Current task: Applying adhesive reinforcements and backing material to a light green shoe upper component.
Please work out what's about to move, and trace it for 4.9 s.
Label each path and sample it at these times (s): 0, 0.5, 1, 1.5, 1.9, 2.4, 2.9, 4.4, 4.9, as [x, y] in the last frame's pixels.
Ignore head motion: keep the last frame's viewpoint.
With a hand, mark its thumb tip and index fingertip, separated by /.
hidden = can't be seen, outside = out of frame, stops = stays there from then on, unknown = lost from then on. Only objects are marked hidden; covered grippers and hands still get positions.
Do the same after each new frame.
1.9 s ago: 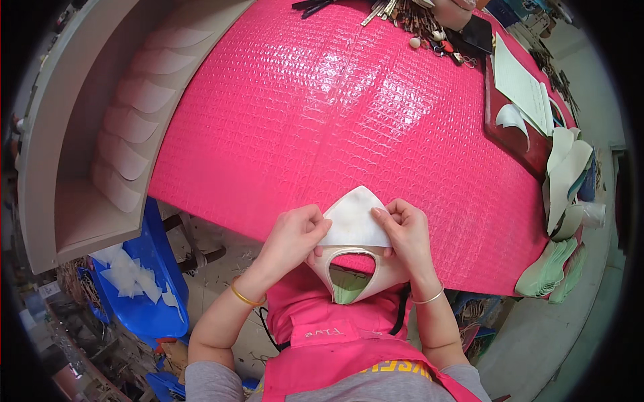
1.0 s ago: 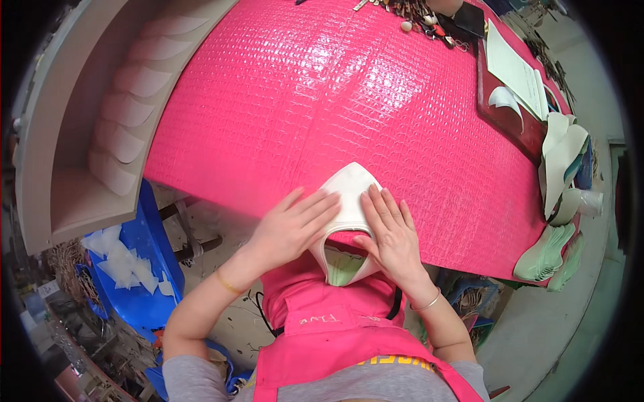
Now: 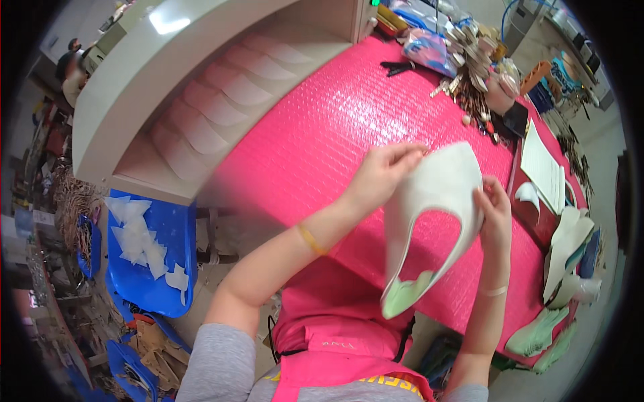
shoe upper with light green lining: [435, 206] [425, 160] [425, 160] [425, 160] [425, 160] [425, 160] [425, 160] [466, 178] [458, 177]
white triangular toe reinforcement: [443, 175] [430, 143] [430, 143] [430, 143] [430, 143] [430, 143] [430, 143] hidden hidden
white curved heel reinforcement: [277, 50] [277, 50] [277, 50] [277, 50] [277, 50] [269, 47] [279, 36] [535, 256] [532, 239]
left hand: [419, 163]/[423, 153] [377, 41]/[377, 31] [346, 59]/[346, 56] [344, 57]/[346, 49] [373, 44]/[376, 31] [307, 63]/[307, 56] [300, 40]/[298, 38] [483, 210]/[482, 222] [485, 174]/[509, 214]
right hand: [473, 191]/[470, 182] [460, 213]/[466, 192] [459, 213]/[467, 193] [457, 211]/[466, 192] [455, 214]/[464, 193] [456, 211]/[466, 191] [464, 195]/[472, 176] [519, 252]/[527, 228] [513, 234]/[525, 205]

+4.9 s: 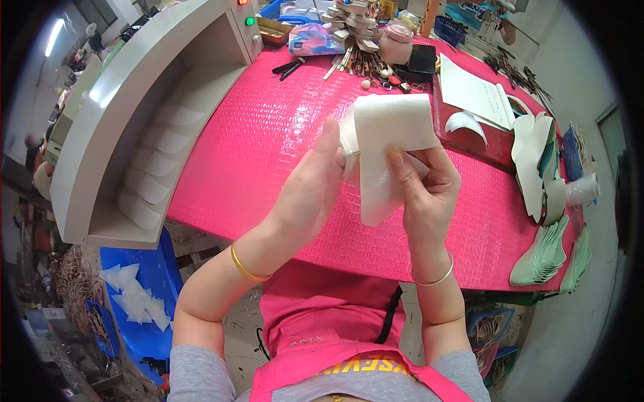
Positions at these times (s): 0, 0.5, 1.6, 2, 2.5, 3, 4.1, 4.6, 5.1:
shoe upper with light green lining: [349, 136] [378, 60] [378, 142] [373, 152] [378, 161] [387, 164] [345, 126] [371, 88] [367, 142]
white triangular toe reinforcement: hidden hidden [361, 102] [363, 115] [365, 120] [364, 123] hidden [304, 58] hidden
white curved heel reinforcement: [392, 146] [385, 130] [402, 202] [382, 181] [378, 198] [386, 196] [330, 150] [387, 144] [359, 159]
left hand: [322, 116]/[385, 140] [367, 59]/[387, 84] [369, 198]/[378, 187] [366, 224]/[371, 213] [374, 204]/[370, 163] [368, 233]/[368, 222] [294, 114]/[319, 126] [384, 188]/[368, 182] [349, 171]/[359, 162]
right hand: [394, 155]/[398, 122] [388, 173]/[436, 125] [409, 198]/[416, 184] [384, 143]/[387, 139] [408, 136]/[419, 125] [404, 139]/[391, 143] [325, 183]/[327, 176] [413, 138]/[376, 138] [378, 163]/[363, 137]

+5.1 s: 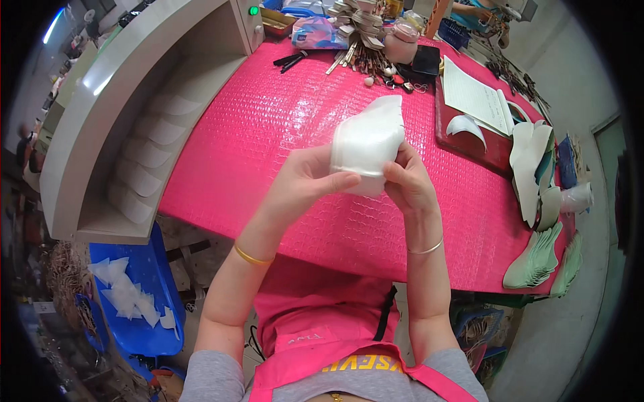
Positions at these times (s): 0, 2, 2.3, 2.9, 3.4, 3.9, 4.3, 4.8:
shoe upper with light green lining: [368, 141] [322, 120] [354, 138] [335, 151] [324, 166] [355, 196] [362, 183] [341, 171]
left hand: [355, 172]/[364, 162] [250, 82]/[325, 71] [315, 101]/[338, 98] [331, 193]/[344, 166] [306, 195]/[339, 184] [320, 221]/[301, 185] [354, 203]/[359, 194] [340, 211]/[341, 203]
right hand: [383, 164]/[366, 136] [356, 109]/[365, 96] [413, 76]/[395, 75] [368, 97]/[373, 112] [343, 98]/[355, 113] [380, 186]/[383, 176] [398, 215]/[395, 205] [378, 205]/[371, 192]

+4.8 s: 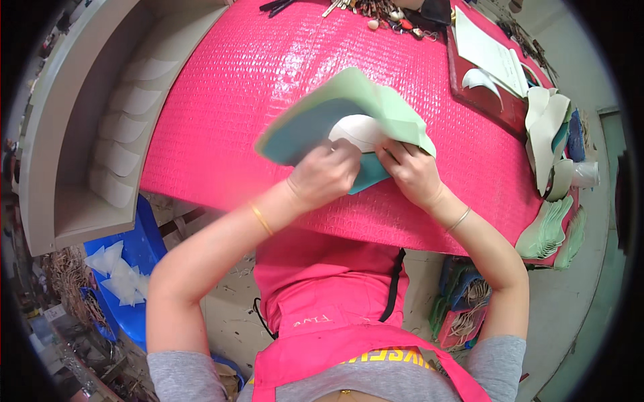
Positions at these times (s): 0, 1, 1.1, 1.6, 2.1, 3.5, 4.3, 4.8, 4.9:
shoe upper with light green lining: [347, 121] [316, 114] [314, 119] [326, 124] [330, 118] [412, 91] [387, 108] [401, 98] [427, 97]
left hand: [348, 168]/[349, 159] [355, 152]/[356, 132] [354, 178]/[365, 151] [369, 176]/[375, 149] [385, 172]/[390, 148] [391, 165]/[390, 165] [387, 173]/[394, 151] [399, 165]/[405, 148] [402, 160]/[404, 154]
right hand: [391, 160]/[383, 146] [366, 148]/[371, 130] [365, 147]/[368, 130] [374, 138]/[374, 128] [393, 129]/[385, 120] [436, 138]/[433, 124] [405, 132]/[401, 123] [413, 129]/[411, 118] [436, 133]/[433, 121]

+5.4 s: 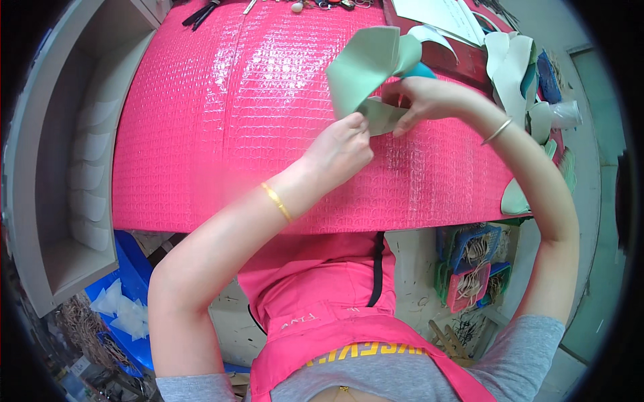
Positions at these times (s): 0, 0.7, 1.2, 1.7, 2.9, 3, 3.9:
shoe upper with light green lining: [374, 75] [312, 112] [313, 110] [317, 103] [345, 99] [347, 99] [360, 107]
left hand: [348, 150]/[345, 149] [305, 191]/[305, 190] [311, 190]/[321, 167] [326, 188]/[330, 162] [367, 177]/[367, 147] [373, 173]/[374, 145] [378, 185]/[364, 153]
right hand: [397, 139]/[381, 115] [330, 154]/[326, 135] [336, 144]/[340, 135] [346, 148]/[349, 135] [364, 133]/[364, 126] [372, 130]/[374, 125] [371, 170]/[356, 137]

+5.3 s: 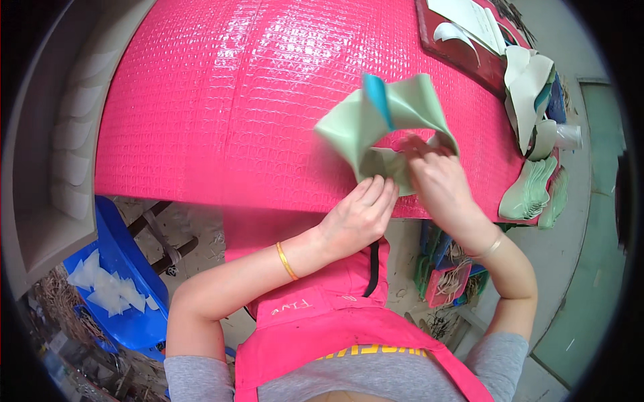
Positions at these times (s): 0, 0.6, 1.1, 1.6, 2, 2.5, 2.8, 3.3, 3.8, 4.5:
shoe upper with light green lining: [387, 126] [379, 131] [396, 141] [382, 143] [380, 132] [385, 130] [396, 129] [394, 134] [376, 105] [340, 114]
left hand: [377, 213]/[391, 187] [381, 214]/[391, 182] [380, 196]/[389, 170] [373, 198]/[382, 171] [375, 200]/[382, 174] [379, 194]/[392, 163] [391, 195]/[395, 172] [394, 194]/[410, 166] [425, 184]/[422, 171] [352, 48]/[343, 27]
right hand: [416, 177]/[406, 150] [407, 159]/[396, 141] [442, 185]/[422, 160] [434, 194]/[422, 163] [420, 185]/[408, 158] [413, 155]/[408, 141] [425, 177]/[409, 154] [434, 195]/[424, 169] [446, 175]/[437, 162] [358, 122]/[356, 112]

